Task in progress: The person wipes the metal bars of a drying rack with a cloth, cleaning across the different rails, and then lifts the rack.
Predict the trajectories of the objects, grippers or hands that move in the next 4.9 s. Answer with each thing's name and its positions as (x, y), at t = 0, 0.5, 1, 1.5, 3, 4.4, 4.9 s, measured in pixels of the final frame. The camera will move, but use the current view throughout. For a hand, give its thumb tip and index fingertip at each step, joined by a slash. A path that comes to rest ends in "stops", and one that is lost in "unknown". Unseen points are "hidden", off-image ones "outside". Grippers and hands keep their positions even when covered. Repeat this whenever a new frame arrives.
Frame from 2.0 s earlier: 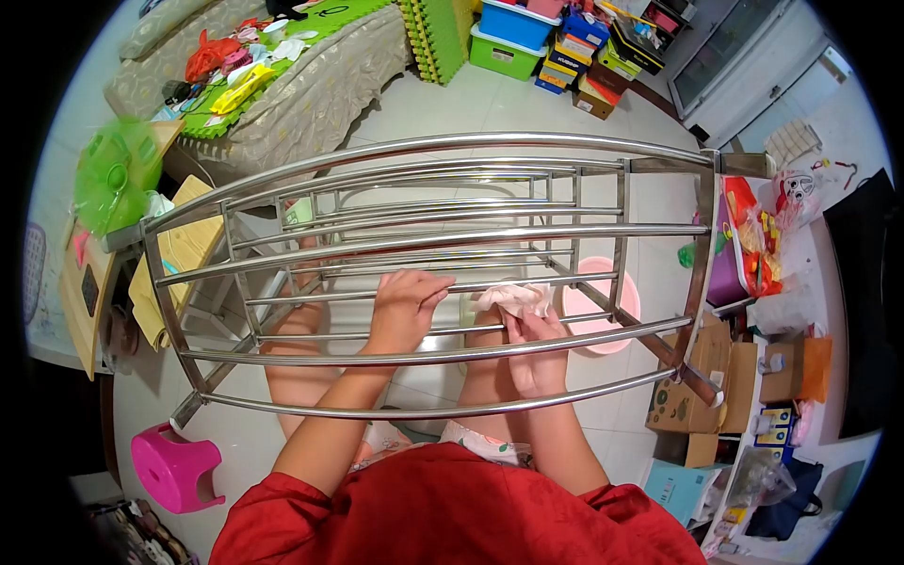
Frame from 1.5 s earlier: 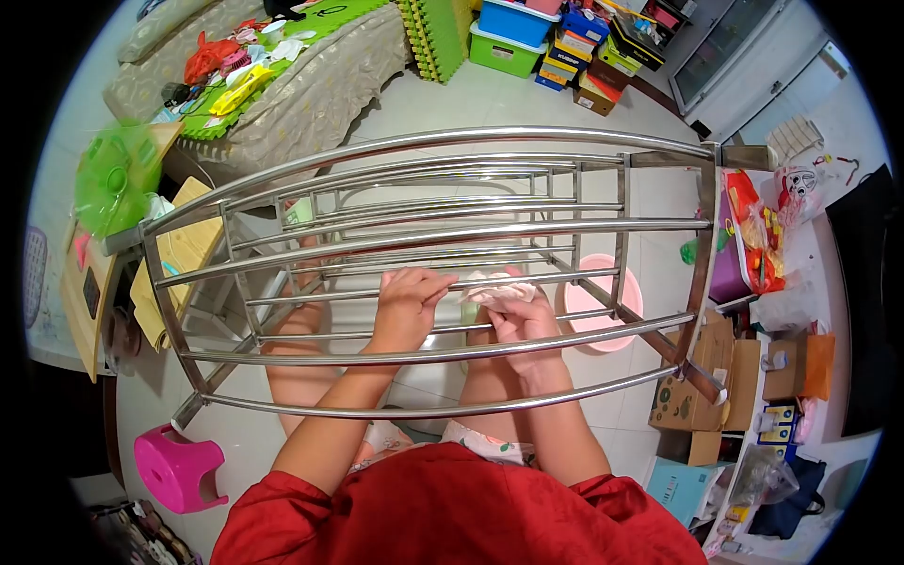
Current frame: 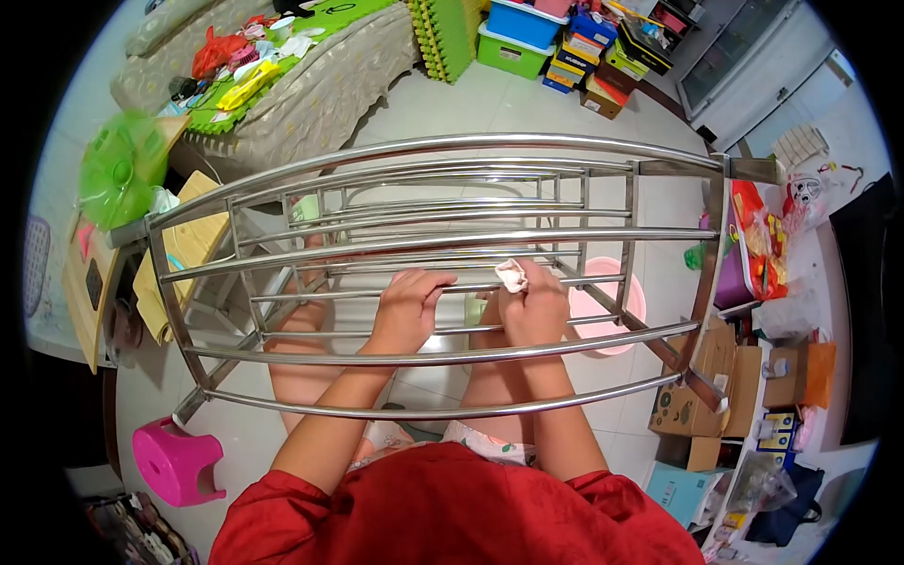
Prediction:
stainless steel rack: (446, 243) (448, 238) (450, 232) (464, 230) (471, 226) (454, 229) (459, 225)
white cloth: (511, 277) (464, 279) (471, 295) (495, 286) (477, 291) (499, 287) (485, 279)
left hand: (437, 290)/(451, 278) (436, 291)/(440, 259) (448, 311)/(460, 280) (493, 296)/(496, 278) (468, 297)/(469, 284) (491, 288)/(485, 278) (484, 276)/(467, 271)
right hand: (515, 284)/(517, 263) (468, 280)/(471, 262) (507, 295)/(503, 275) (511, 277)/(512, 267) (515, 271)/(518, 276) (547, 253)/(546, 249) (544, 253)/(541, 246)

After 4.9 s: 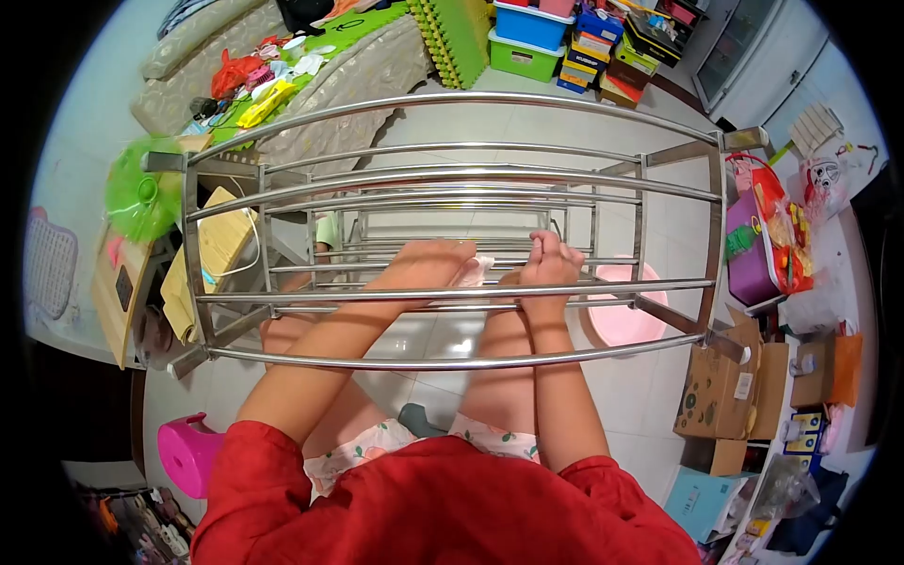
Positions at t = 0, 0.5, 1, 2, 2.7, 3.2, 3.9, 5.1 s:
stainless steel rack: (452, 220) (451, 216) (457, 211) (435, 225) (437, 227) (441, 223) (435, 228) (436, 230)
white cloth: (476, 270) (478, 270) (476, 271) (470, 272) (452, 280) (501, 278) (462, 283) hidden
left hand: (474, 266)/(460, 263) (472, 267)/(467, 263) (534, 268)/(534, 256) (457, 281)/(456, 273) (446, 288)/(437, 284) (495, 279)/(486, 277) (452, 286)/(444, 281) (500, 280)/(501, 270)
right hand: (537, 243)/(534, 237) (543, 242)/(538, 233) (544, 244)/(548, 223) (533, 244)/(529, 243) (531, 251)/(523, 240) (527, 251)/(517, 243) (514, 253)/(510, 247) (522, 251)/(516, 245)

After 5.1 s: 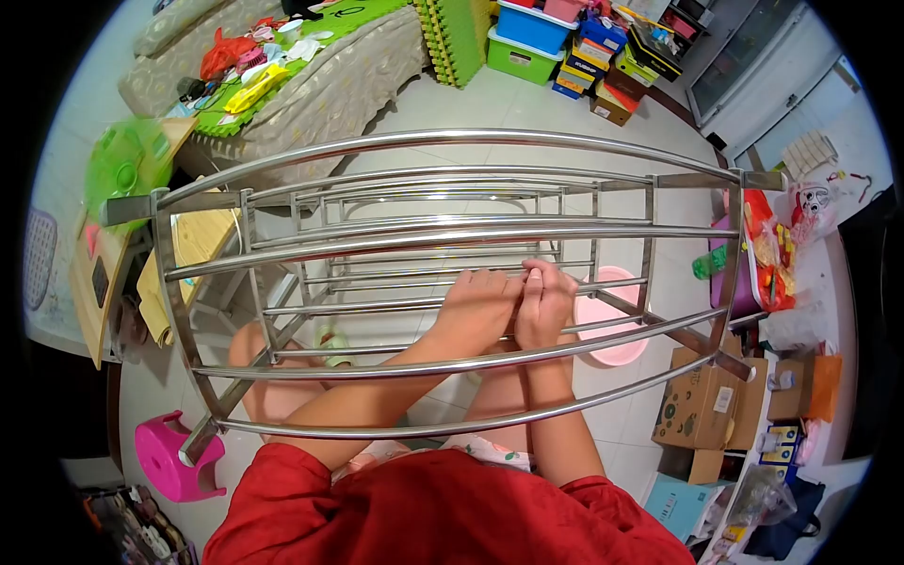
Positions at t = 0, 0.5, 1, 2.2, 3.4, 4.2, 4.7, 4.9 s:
white cloth: hidden (453, 301) (490, 298) (459, 299) (483, 297) (472, 298) (502, 293) (486, 297)
left hand: (508, 301)/(509, 290) (434, 312)/(435, 300) (486, 306)/(469, 299) (448, 309)/(436, 300) (461, 310)/(468, 296) (467, 305)/(457, 298) (492, 303)/(488, 295) (467, 305)/(465, 298)

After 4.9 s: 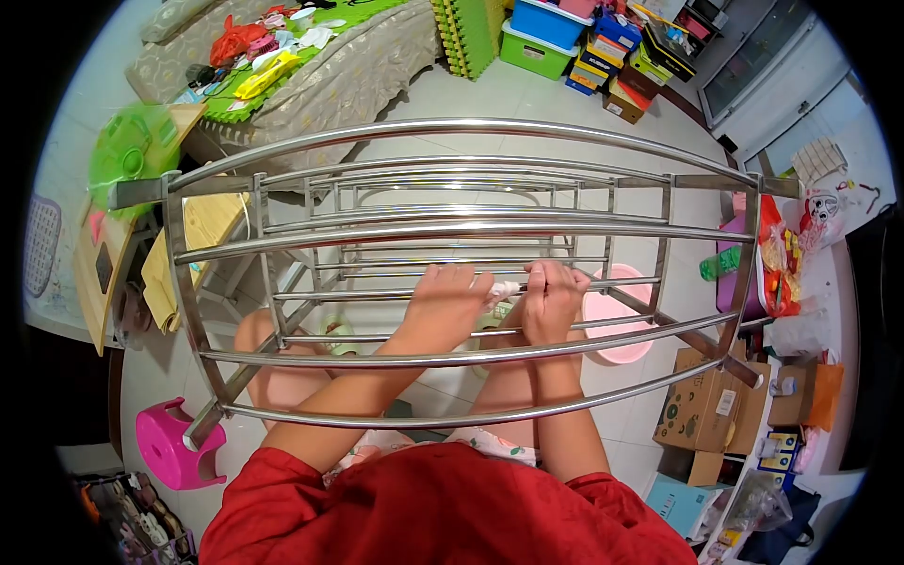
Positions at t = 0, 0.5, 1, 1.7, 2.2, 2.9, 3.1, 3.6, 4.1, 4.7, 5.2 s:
white cloth: (500, 291) (439, 289) (453, 295) (479, 291) (425, 294) (488, 288) (486, 288) (420, 296) (471, 288) (474, 290) (420, 291)
left hand: (481, 298)/(479, 291) (429, 300)/(420, 284) (447, 297)/(435, 289) (465, 296)/(459, 291) (416, 303)/(401, 290) (482, 295)/(475, 285) (483, 297)/(469, 287) (411, 299)/(397, 294) (467, 298)/(447, 288) (467, 299)/(453, 290) (417, 302)/(397, 293)
right hand: (537, 267)/(532, 271) (505, 273)/(506, 265) (495, 274)/(494, 257) (503, 276)/(500, 259) (502, 275)/(501, 261) (504, 274)/(501, 260) (502, 274)/(499, 262) (500, 273)/(497, 265) stops

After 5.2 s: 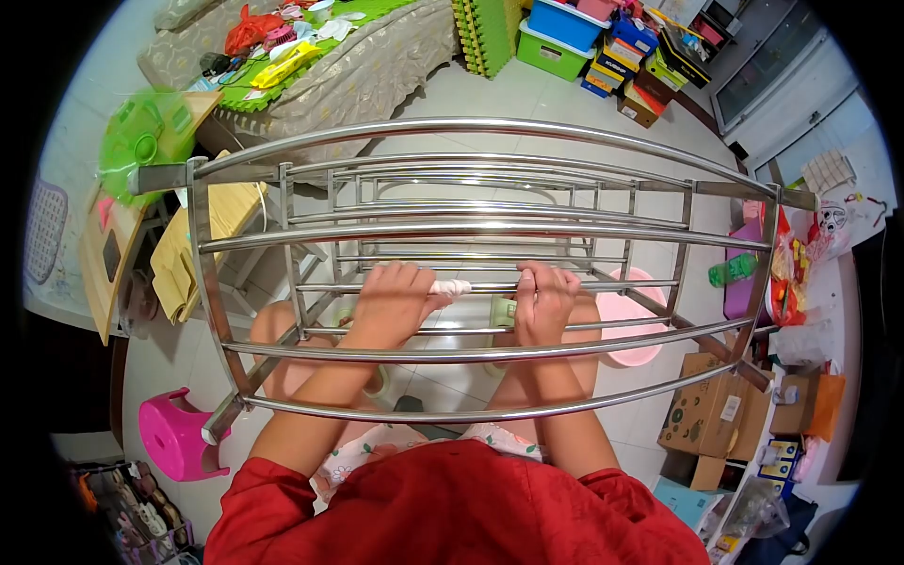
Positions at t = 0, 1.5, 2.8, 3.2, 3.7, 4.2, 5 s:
stainless steel rack: (477, 233) (470, 234) (448, 243) (421, 241) (421, 237) (416, 232) (433, 241)
white cloth: (448, 288) (431, 288) (392, 288) (337, 291) (348, 288) (358, 285) (359, 285)
left hand: (445, 298)/(424, 289) (426, 297)/(420, 285) (378, 300)/(379, 277) (304, 314)/(276, 257) (315, 314)/(293, 257) (321, 311)/(299, 251) (320, 320)/(304, 258)
right hand: (527, 271)/(522, 268) (523, 272)/(522, 267) (514, 276)/(513, 267) (351, 297)/(351, 282) (318, 298)/(320, 288) (373, 289)/(371, 284) (371, 288)/(371, 283)

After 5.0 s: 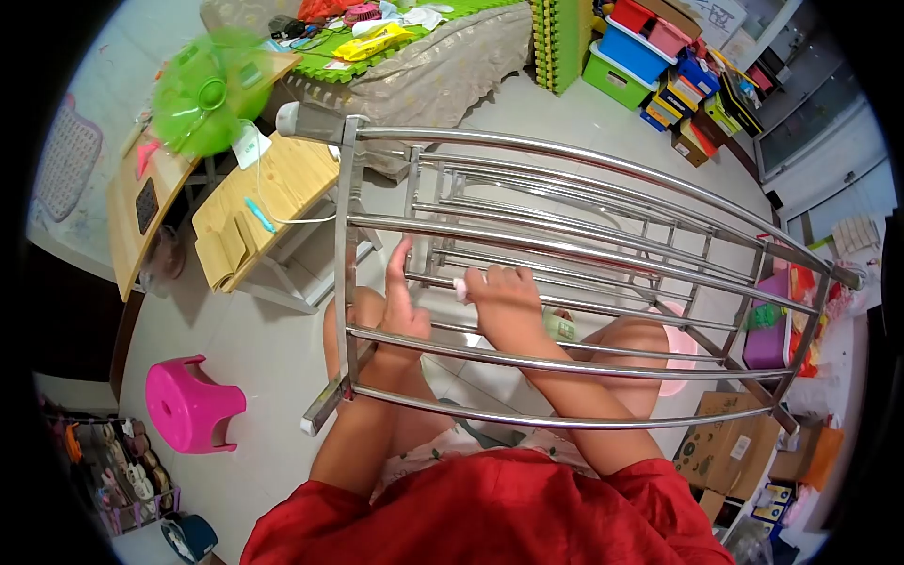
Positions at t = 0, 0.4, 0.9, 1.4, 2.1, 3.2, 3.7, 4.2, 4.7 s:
stainless steel rack: (545, 257) (549, 258) (553, 258) (570, 259) (585, 264) (681, 285) (662, 258) (659, 223) (617, 217)
white cloth: (462, 288) (495, 291) (415, 279) (513, 292) (644, 326) (690, 233) (638, 202) (653, 265) (558, 421)
left hand: (406, 318)/(400, 249) (410, 319)/(406, 247) (425, 309)/(415, 242) (424, 311)/(420, 239) (426, 311)/(426, 246) (630, 363)/(640, 335) (622, 416)/(644, 339) (585, 411)/(603, 362) (566, 396)/(586, 366)
right hand: (473, 293)/(476, 289) (510, 297)/(509, 289) (431, 285)/(433, 278) (528, 297)/(524, 291) (641, 337)/(645, 313) (700, 202)/(698, 195) (649, 122)/(646, 134) (669, 214)/(668, 224) (577, 404)/(585, 397)

